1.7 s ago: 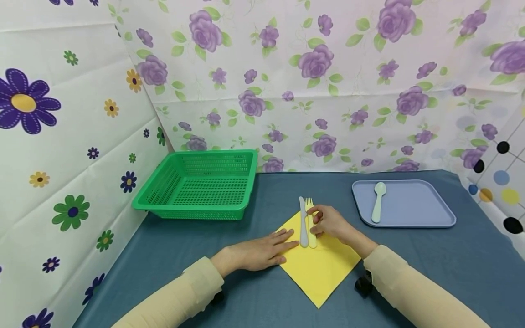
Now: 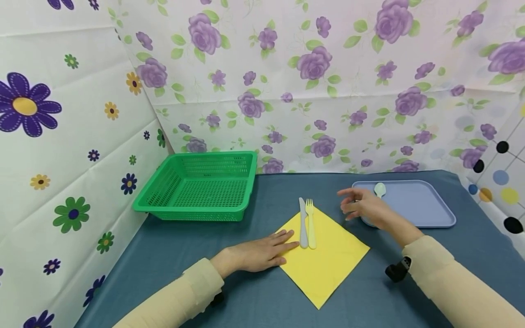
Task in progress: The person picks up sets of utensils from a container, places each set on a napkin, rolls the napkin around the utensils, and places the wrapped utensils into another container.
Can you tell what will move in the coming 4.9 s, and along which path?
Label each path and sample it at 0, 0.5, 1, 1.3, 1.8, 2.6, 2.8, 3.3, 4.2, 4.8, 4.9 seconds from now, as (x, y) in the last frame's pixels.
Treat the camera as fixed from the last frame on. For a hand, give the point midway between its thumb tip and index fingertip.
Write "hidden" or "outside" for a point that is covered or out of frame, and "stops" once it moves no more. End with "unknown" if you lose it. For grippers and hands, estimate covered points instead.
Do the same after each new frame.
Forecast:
pale mint plastic spoon: (380, 193) (380, 193) (380, 193) (380, 193) (380, 193) (380, 193) (378, 202) (376, 201) (375, 201) (366, 198) (364, 198)
right hand: (334, 199) (355, 192) (368, 189) (373, 189) (374, 191) (371, 195) (369, 197) (368, 201) (367, 198) (357, 195) (354, 195)

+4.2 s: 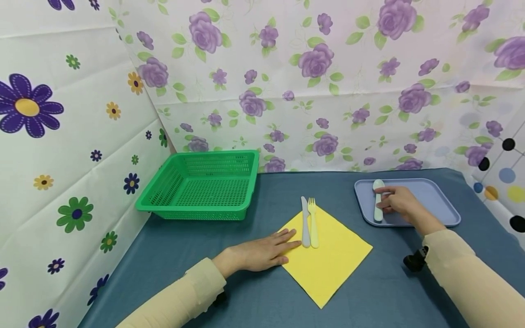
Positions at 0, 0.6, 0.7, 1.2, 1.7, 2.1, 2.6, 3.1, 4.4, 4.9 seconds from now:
pale mint plastic spoon: (378, 200) (369, 197) (367, 197) (356, 199) (350, 202) (342, 206) (337, 206) (331, 210) (323, 222) (323, 223)
right hand: (369, 197) (360, 194) (357, 194) (348, 194) (341, 197) (335, 201) (330, 201) (324, 205) (315, 219) (314, 220)

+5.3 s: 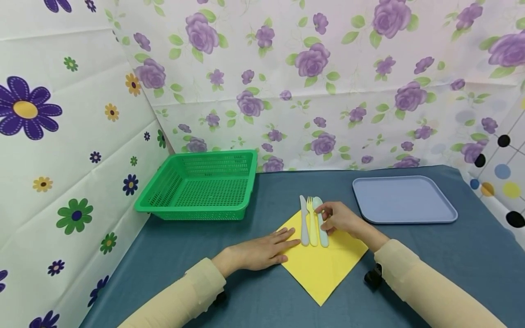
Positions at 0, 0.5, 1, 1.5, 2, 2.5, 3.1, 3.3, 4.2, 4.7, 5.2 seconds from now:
right hand: (313, 219) (313, 219) (313, 219) (313, 218) (318, 211) (322, 213) (324, 224) (324, 229) (327, 254) (328, 268) (330, 273)

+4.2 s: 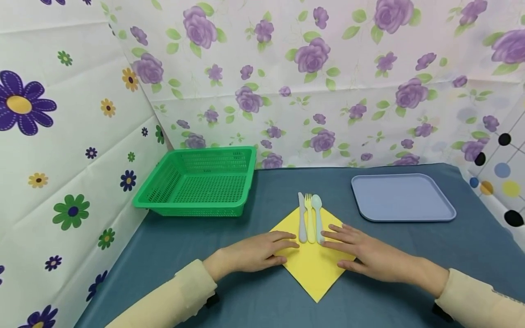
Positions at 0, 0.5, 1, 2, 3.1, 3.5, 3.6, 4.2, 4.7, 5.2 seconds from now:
yellow napkin: (314, 249) (314, 249) (314, 249) (315, 248) (314, 237) (314, 234) (313, 233) (313, 228) stops
left hand: (289, 251) (289, 261) (289, 264) (287, 257) (286, 251) (284, 243) (284, 240) (286, 228) (286, 223) (287, 219)
right hand: (324, 252) (325, 266) (327, 271) (328, 272) (330, 252) (332, 245) (331, 243) (330, 230) (331, 227) (330, 222)

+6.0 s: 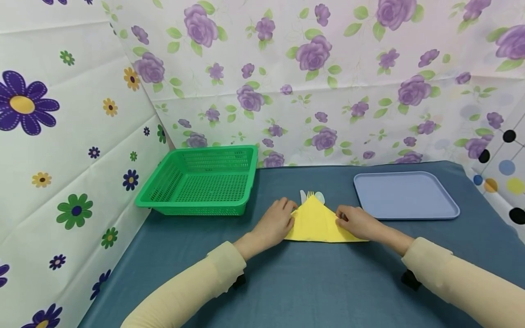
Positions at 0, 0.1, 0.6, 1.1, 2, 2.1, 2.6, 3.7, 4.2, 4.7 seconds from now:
left hand: (293, 214) (299, 218) (307, 228) (307, 227) (306, 223) stops
right hand: (330, 220) (331, 220) (331, 220) (316, 221) (315, 221) (315, 220) (319, 228) (337, 248) (351, 251) (362, 252)

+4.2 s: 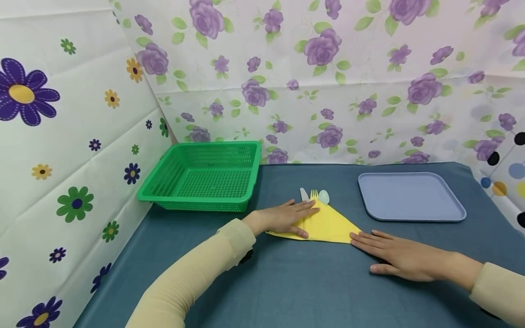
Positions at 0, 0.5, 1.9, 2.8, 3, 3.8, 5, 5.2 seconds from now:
right hand: (355, 252) (366, 253) (321, 227) stops

